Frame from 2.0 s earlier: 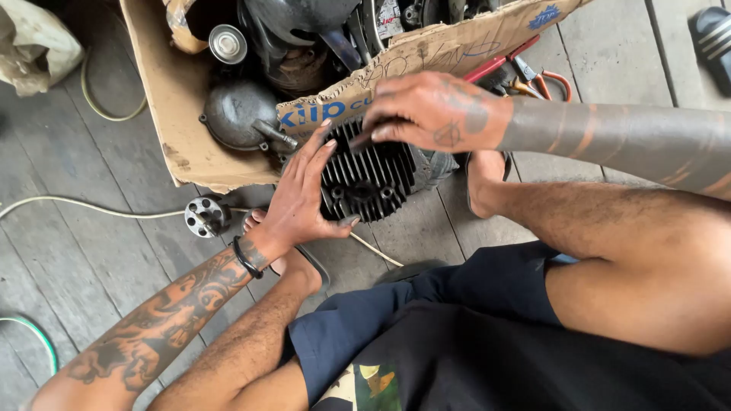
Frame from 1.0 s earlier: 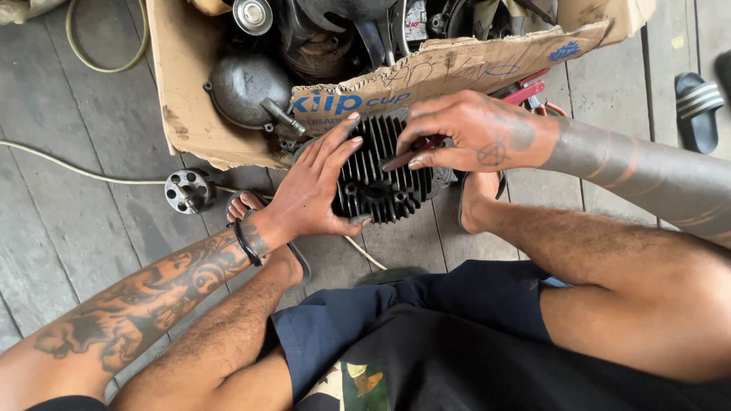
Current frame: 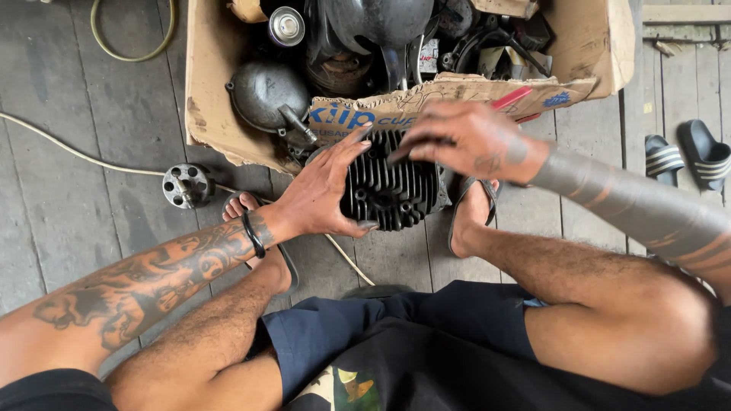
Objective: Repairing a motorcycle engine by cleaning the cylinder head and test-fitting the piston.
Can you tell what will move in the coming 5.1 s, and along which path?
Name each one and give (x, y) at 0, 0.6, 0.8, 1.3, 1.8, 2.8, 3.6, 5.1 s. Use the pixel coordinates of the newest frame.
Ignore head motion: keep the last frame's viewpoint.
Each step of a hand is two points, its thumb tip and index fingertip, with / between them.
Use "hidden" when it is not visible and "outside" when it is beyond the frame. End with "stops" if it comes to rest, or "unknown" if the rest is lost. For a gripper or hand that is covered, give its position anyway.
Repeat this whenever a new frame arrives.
long thin red cleaning tool: (459, 124) (462, 110) (448, 143) (463, 132) (473, 126) (481, 134) (474, 147) (471, 154)
right hand: (414, 159)/(406, 147) (414, 149)/(409, 136) (409, 185)/(402, 172) (425, 165)/(418, 156) (432, 167)/(424, 156) (435, 179)/(428, 170) (428, 195)/(424, 188) (446, 210)/(416, 194)

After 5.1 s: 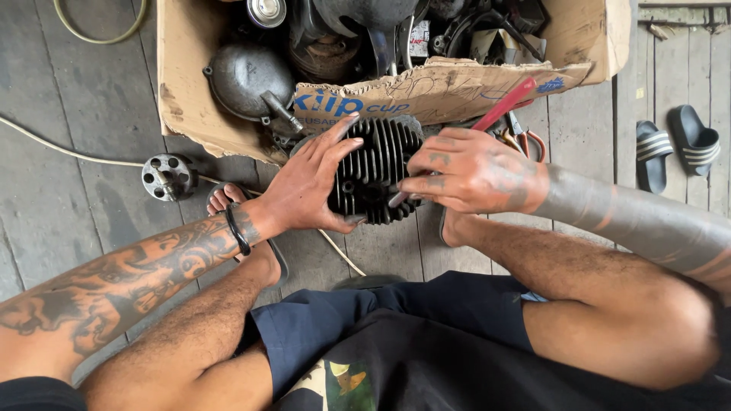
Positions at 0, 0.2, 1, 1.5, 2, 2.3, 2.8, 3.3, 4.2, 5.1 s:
long thin red cleaning tool: (461, 143) (478, 117) (466, 139) (492, 109) (474, 124) (474, 126) (472, 128) (463, 126) (467, 130) (471, 137)
right hand: (436, 201)/(405, 185) (425, 158)/(413, 158) (411, 187)/(404, 182) (425, 149)/(416, 151) (425, 157)/(412, 164) (420, 168)/(412, 166) (412, 168)/(416, 167) (421, 161)/(399, 164) (421, 180)/(406, 178) (439, 184)/(413, 176)

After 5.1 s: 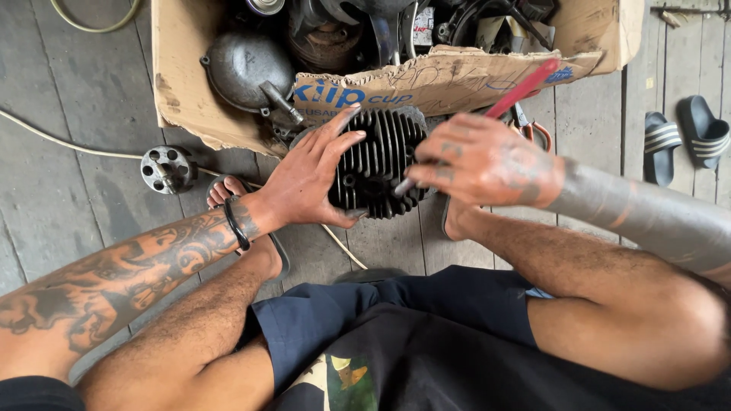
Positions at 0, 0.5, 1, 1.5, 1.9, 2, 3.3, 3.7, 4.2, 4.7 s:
long thin red cleaning tool: (476, 128) (479, 130) (489, 116) (486, 111) (480, 123) (472, 132) (455, 95) (474, 73) (452, 110) (483, 100)
right hand: (442, 176)/(415, 168) (449, 194)/(415, 178) (430, 159)/(421, 155) (428, 152)/(420, 149) (438, 168)/(415, 162) (445, 196)/(411, 182) (434, 144)/(410, 151) (448, 140)/(418, 135) (428, 176)/(398, 172) (433, 149)/(414, 154)

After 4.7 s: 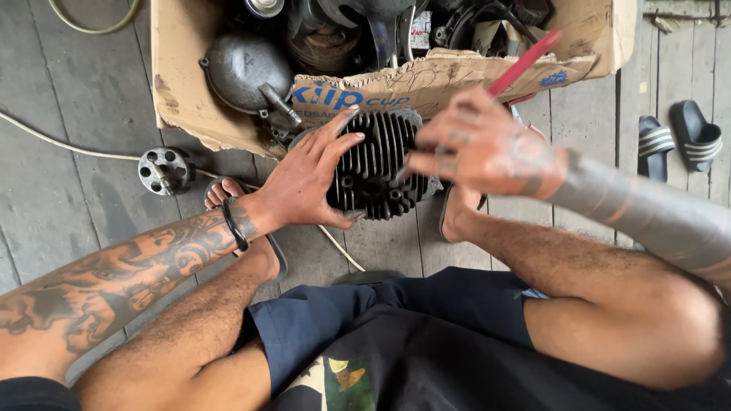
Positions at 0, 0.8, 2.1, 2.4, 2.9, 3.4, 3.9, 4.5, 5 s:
black finned cylinder head: (377, 166) (378, 165) (379, 165) (376, 149) (381, 150) (379, 151) (381, 148) (374, 143) (376, 112)
long thin red cleaning tool: (480, 105) (489, 108) (513, 93) (475, 123) (480, 104) (466, 128) (486, 119) (488, 100) (508, 73)
left hand: (354, 216)/(359, 135) (356, 216)/(359, 134) (356, 214)/(358, 132) (347, 197)/(359, 105) (345, 169)/(367, 82) (341, 169)/(364, 83) (340, 170)/(362, 84) (334, 165)/(353, 78) (334, 130)/(362, 47)
right hand: (430, 153)/(412, 158) (439, 155)/(413, 147) (449, 117)/(445, 100) (421, 156)/(409, 141) (425, 115)/(419, 95) (408, 148)/(398, 127) (425, 130)/(412, 106) (421, 114)/(408, 87) (425, 98)/(418, 73)

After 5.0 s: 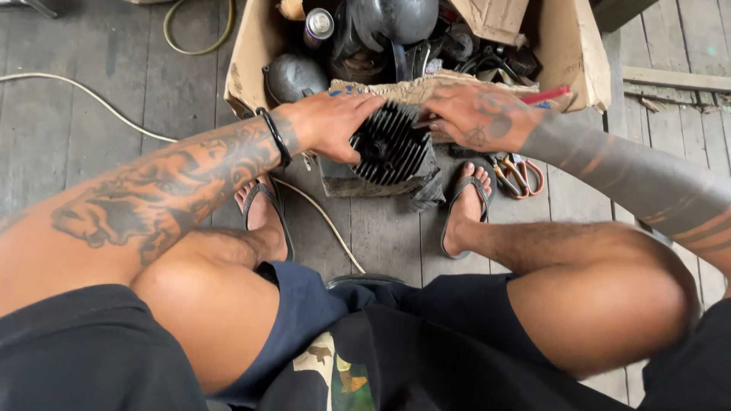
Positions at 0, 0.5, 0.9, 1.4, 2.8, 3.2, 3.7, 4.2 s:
long thin red cleaning tool: (493, 110) (463, 105) (412, 126) (418, 110) (417, 108) (420, 95) (419, 108) (422, 93)
left hand: (355, 155)/(383, 96) (359, 171)/(384, 87) (367, 172)/(389, 96) (373, 174)/(389, 98) stops
right hand: (430, 128)/(424, 111) (444, 107)/(432, 96) (418, 125)/(404, 117) (422, 111)/(407, 100) (418, 107)/(410, 100) (426, 99)/(420, 92) (421, 108)/(416, 105) (428, 99)/(426, 91)

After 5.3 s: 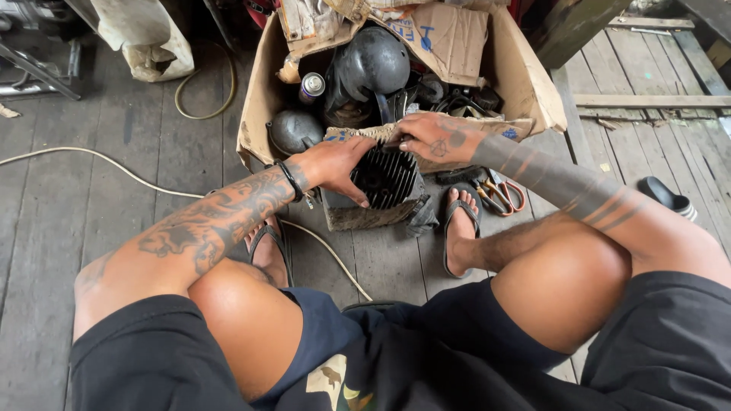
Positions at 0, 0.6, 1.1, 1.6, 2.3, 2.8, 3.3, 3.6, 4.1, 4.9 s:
long thin red cleaning tool: (397, 143) (398, 145) (386, 154) (391, 149) (391, 150) (395, 148) (391, 157) (394, 157) (391, 152) (399, 142)
left hand: (368, 204)/(374, 138) (365, 206)/(371, 141) (362, 206)/(370, 141) (365, 199)/(369, 146) (365, 190)/(369, 145) (362, 188)/(371, 145) (361, 185)/(371, 144) stops
right hand: (401, 146)/(399, 139) (401, 146)/(404, 136) (390, 154)/(384, 147) (398, 152)/(392, 141) (396, 152)/(389, 139) (400, 150)/(394, 146) (394, 158)/(387, 152) (399, 156)/(389, 149) (396, 153)/(387, 145) (407, 145)/(401, 141)

